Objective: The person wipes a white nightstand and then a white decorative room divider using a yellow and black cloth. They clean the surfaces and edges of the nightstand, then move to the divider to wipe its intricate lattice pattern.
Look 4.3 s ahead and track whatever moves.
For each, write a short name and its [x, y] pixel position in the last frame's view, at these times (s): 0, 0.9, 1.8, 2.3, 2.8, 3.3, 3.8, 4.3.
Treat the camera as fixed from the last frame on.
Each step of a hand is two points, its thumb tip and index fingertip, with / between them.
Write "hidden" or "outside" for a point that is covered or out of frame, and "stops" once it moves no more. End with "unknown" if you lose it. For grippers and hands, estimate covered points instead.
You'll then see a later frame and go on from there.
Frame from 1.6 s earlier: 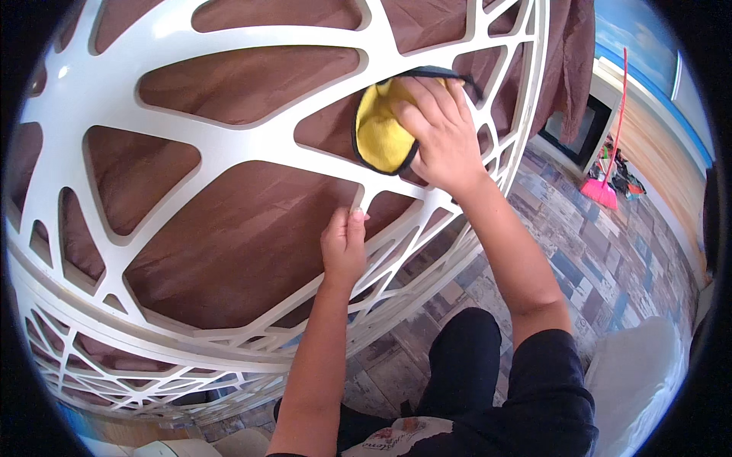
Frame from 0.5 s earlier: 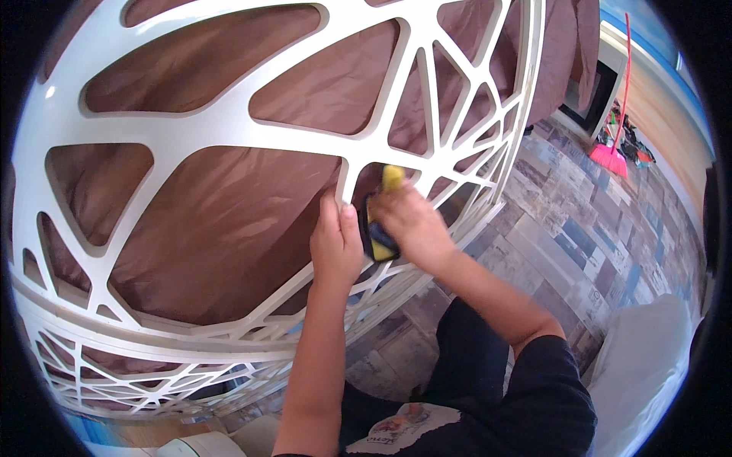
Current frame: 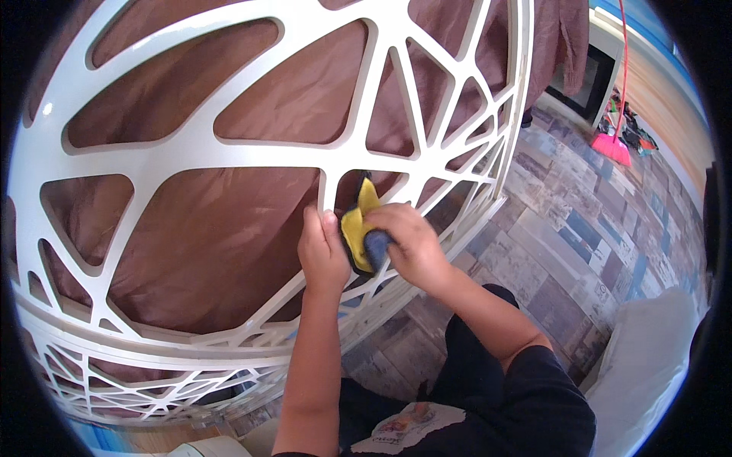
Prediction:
yellow and black cleaning cloth: [364, 228] [423, 103] [445, 146] [424, 101] [433, 68] [451, 84] [455, 38] [462, 82]
left hand: [330, 213]/[329, 209] [408, 182]/[387, 171] [405, 183]/[396, 182] [437, 141]/[386, 113] [366, 103]/[384, 104] [375, 110]/[403, 117] [383, 116]/[409, 117] [446, 121]/[393, 98]
right hand: [394, 237]/[376, 215] [435, 129]/[453, 93] [445, 167]/[451, 135] [416, 120]/[432, 100] [424, 96]/[432, 61] [447, 107]/[450, 74] [448, 58]/[450, 37] [450, 98]/[458, 63]

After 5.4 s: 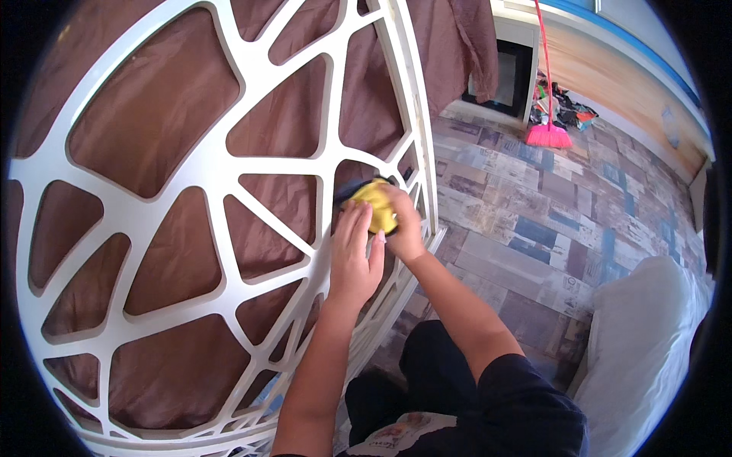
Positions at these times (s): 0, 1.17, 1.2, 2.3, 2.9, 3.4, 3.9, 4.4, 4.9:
yellow and black cleaning cloth: [372, 203] [384, 45] [385, 50] [409, 171] [406, 173] [388, 203] [380, 211] [381, 230] [365, 251]
left hand: [379, 233]/[370, 206] [386, 182]/[373, 196] [385, 183]/[373, 198] [383, 182]/[366, 183] [398, 262]/[378, 231] [381, 277]/[355, 258] [374, 284]/[351, 262] stops
right hand: [375, 221]/[381, 189] [382, 56]/[376, 38] [380, 57]/[372, 43] [410, 189]/[409, 170] [413, 185]/[408, 175] [391, 223]/[389, 210] [389, 214]/[377, 194] [388, 236]/[380, 216] [362, 262]/[361, 237]

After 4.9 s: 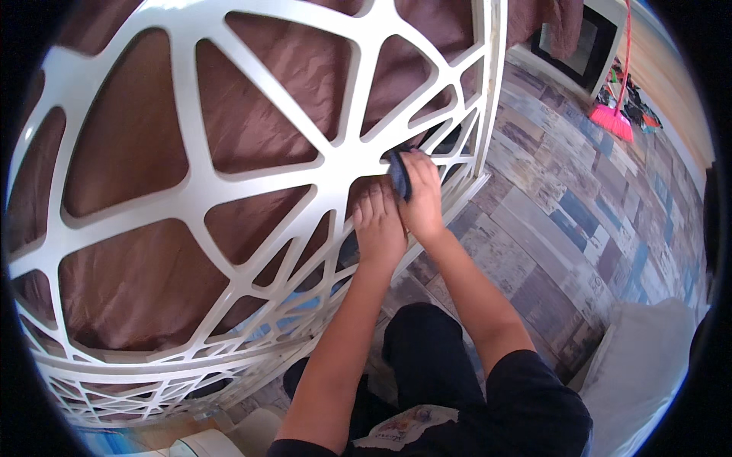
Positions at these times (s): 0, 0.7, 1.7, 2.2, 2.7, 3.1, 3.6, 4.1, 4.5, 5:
yellow and black cleaning cloth: [400, 171] [374, 199] [359, 218] [353, 213] [320, 253] [327, 271] [300, 244] [303, 274] [277, 276] [250, 317]
left hand: [400, 213]/[383, 179] [348, 257]/[321, 234] [351, 263]/[325, 229] [306, 306]/[274, 293] [305, 301]/[279, 286] [304, 304]/[284, 286] [305, 301]/[287, 279] [292, 310]/[276, 292] [279, 339]/[263, 329] [266, 347]/[243, 343]
right hand: [394, 183]/[400, 152] [374, 223]/[365, 206] [357, 232]/[357, 201] [348, 243]/[341, 222] [322, 281]/[311, 261] [347, 298]/[315, 276] [292, 280]/[284, 269] [307, 297]/[285, 274] [290, 293]/[276, 279] [262, 329]/[243, 319]

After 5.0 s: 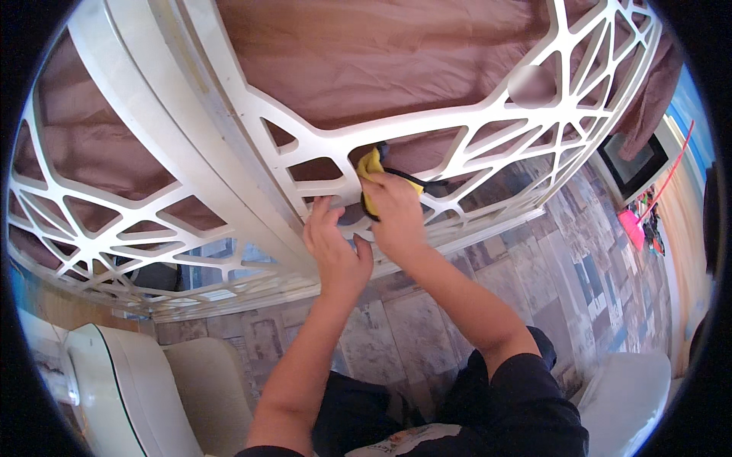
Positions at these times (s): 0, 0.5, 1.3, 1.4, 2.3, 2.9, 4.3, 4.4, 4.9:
yellow and black cleaning cloth: [379, 181] [362, 186] [335, 218] [335, 217] [340, 214] [347, 229] [434, 201] [431, 204] [397, 222]
left hand: [354, 235]/[341, 209] [331, 226]/[331, 201] [305, 239]/[303, 217] [307, 237]/[306, 216] [335, 250]/[334, 242] [359, 254]/[361, 236] [411, 237]/[377, 218] [400, 234]/[377, 216] [390, 232]/[379, 220]
right hand: [378, 205]/[368, 177] [365, 205]/[364, 157] [327, 239]/[324, 211] [323, 248]/[319, 222] [339, 247]/[339, 221] [365, 263]/[356, 246] [443, 221]/[439, 198] [436, 223]/[436, 200] [392, 239]/[394, 218]

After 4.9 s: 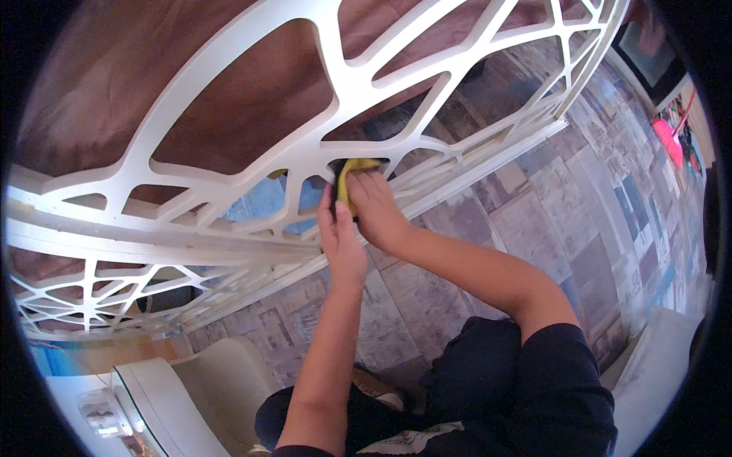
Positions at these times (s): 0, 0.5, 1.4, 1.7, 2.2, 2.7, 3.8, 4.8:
yellow and black cleaning cloth: [353, 182] [375, 182] [341, 200] [383, 196] [422, 169] [431, 162] [458, 141] [532, 81]
left hand: [338, 202]/[329, 185] [330, 219]/[328, 212] [296, 232]/[313, 209] [369, 223]/[368, 218] [394, 227]/[389, 209] [401, 213]/[401, 192] [422, 203]/[408, 161] [479, 172]/[474, 127]
right hand: [352, 205]/[347, 179] [387, 199]/[378, 176] [355, 236]/[346, 210] [400, 212]/[397, 197] [422, 190]/[420, 171] [435, 178]/[442, 140] [456, 155]/[452, 138] [531, 97]/[533, 71]

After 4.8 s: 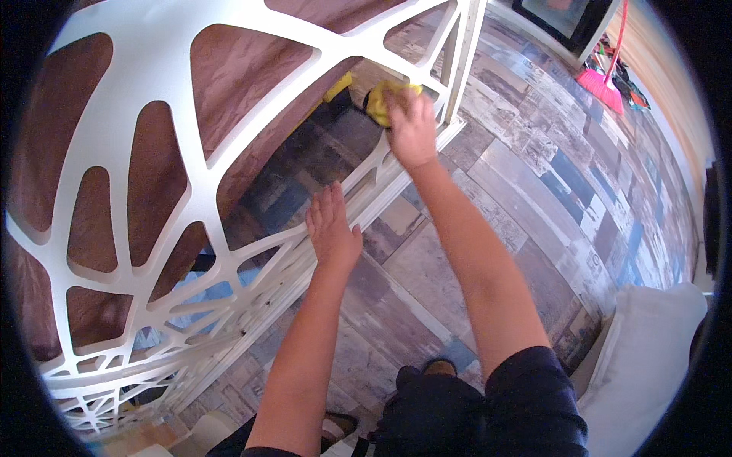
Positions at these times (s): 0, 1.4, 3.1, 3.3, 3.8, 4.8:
yellow and black cleaning cloth: [390, 103] [455, 35] [439, 69] [441, 89] [412, 150] [424, 133]
left hand: [358, 226]/[335, 183] [407, 168]/[377, 135] [393, 150]/[372, 150] [394, 149]/[374, 149] [393, 147]/[374, 147] [383, 222]/[359, 188]
right hand: [396, 122]/[386, 91] [447, 50]/[453, 30] [435, 88]/[447, 50] [446, 102]/[443, 81] [398, 161]/[408, 144] [423, 144]/[426, 128]

